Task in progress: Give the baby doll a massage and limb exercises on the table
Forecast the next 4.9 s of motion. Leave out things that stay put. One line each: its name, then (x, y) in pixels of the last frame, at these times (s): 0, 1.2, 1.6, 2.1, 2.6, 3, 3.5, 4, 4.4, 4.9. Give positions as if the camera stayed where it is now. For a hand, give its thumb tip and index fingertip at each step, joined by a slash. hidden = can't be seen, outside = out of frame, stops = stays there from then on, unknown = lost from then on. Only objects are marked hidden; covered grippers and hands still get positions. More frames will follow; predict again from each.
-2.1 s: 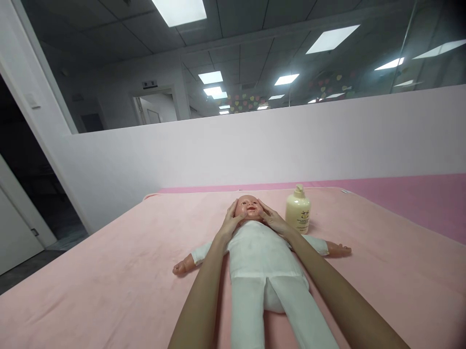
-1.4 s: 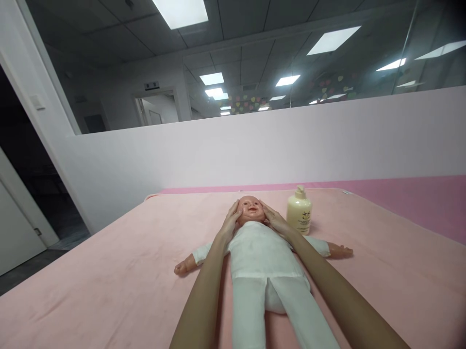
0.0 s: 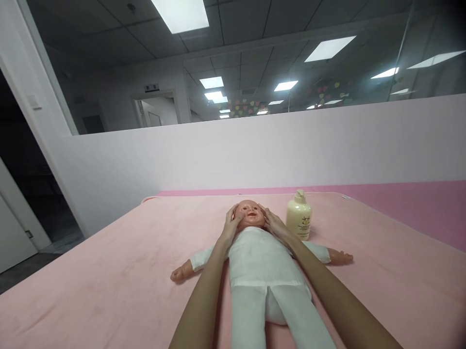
left hand: (244, 213)/(238, 204) (252, 219)/(240, 201) (238, 209)/(238, 203) (285, 199)/(297, 199) (292, 189)/(311, 193) (293, 191)/(310, 195) (295, 196)/(308, 200) (290, 272)/(300, 265) (273, 261)/(274, 242) (255, 259)/(249, 235)
right hand: (264, 209)/(258, 203) (256, 215)/(258, 202) (266, 219)/(261, 210) (311, 178)/(304, 180) (304, 187)/(299, 188) (302, 187)/(296, 189) (302, 189)/(296, 188) (302, 187)/(298, 192) (297, 180)/(288, 177) (279, 185)/(269, 185)

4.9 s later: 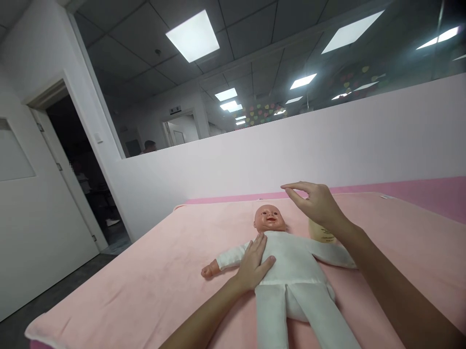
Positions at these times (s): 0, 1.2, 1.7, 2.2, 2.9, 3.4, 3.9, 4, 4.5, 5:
left hand: (274, 258)/(269, 236) (272, 251)/(265, 237) (299, 272)/(308, 263) (269, 246)/(267, 235) (264, 253)/(271, 238) (297, 271)/(307, 263) (268, 247)/(269, 236) (259, 246)/(263, 237) (261, 247)/(265, 238) (281, 277)/(301, 289)
right hand: (289, 189)/(282, 189) (286, 244)/(291, 235) (300, 243)/(292, 237) (291, 255)/(279, 253) (294, 245)/(290, 237) (307, 248)/(298, 238) (284, 255)/(277, 256) (275, 265)/(267, 267) (273, 252)/(277, 237) (305, 243)/(299, 248)

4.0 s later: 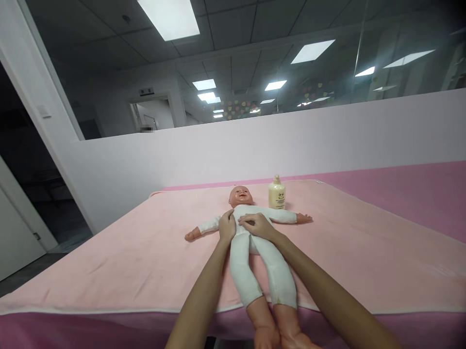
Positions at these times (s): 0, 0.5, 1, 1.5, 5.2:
left hand: (231, 215)/(235, 209) (233, 215)/(236, 210) (246, 229)/(258, 234) (259, 221)/(258, 212) (227, 222)/(235, 206)
right hand: (242, 223)/(237, 226) (242, 217)/(245, 208) (264, 210)/(260, 215) (262, 210)/(258, 212) (269, 216)/(259, 206)

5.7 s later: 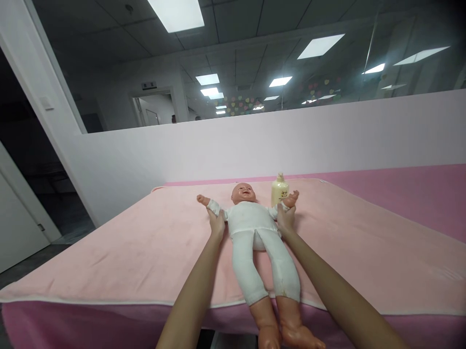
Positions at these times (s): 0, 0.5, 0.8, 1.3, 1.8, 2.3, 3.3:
right hand: (279, 204)/(288, 202) (275, 211)/(271, 196) (271, 215)/(261, 201) (272, 203)/(283, 192) (267, 213)/(256, 201) (267, 214)/(256, 201) (281, 205)/(287, 196)

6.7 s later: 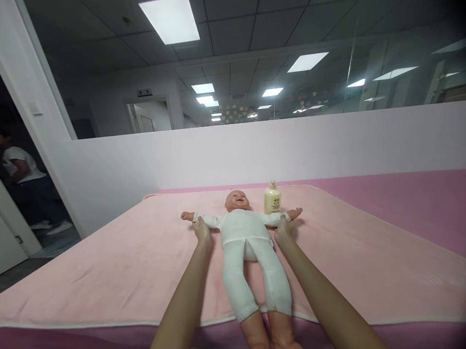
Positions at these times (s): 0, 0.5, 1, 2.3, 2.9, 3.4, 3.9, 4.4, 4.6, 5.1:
left hand: (205, 216)/(203, 208) (224, 223)/(226, 211) (215, 214)/(210, 207) (209, 219)/(197, 210) (220, 224)/(224, 210) (211, 221)/(205, 210) (221, 225)/(223, 211) (210, 220)/(203, 212) (218, 226)/(223, 211) unknown
right hand: (280, 214)/(285, 205) (261, 221)/(252, 208) (274, 209)/(279, 203) (281, 215)/(288, 212) (262, 220)/(257, 208) unknown

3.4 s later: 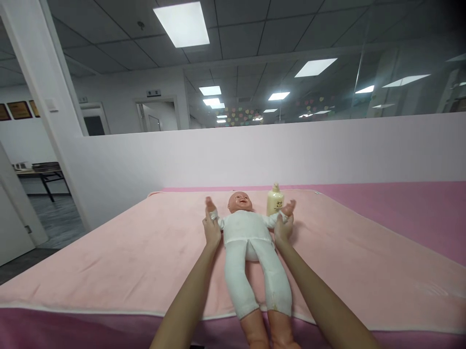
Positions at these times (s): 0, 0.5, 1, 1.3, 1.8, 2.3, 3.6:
left hand: (214, 220)/(209, 209) (224, 224)/(226, 211) (213, 219)/(207, 211) (221, 225)/(226, 210) unknown

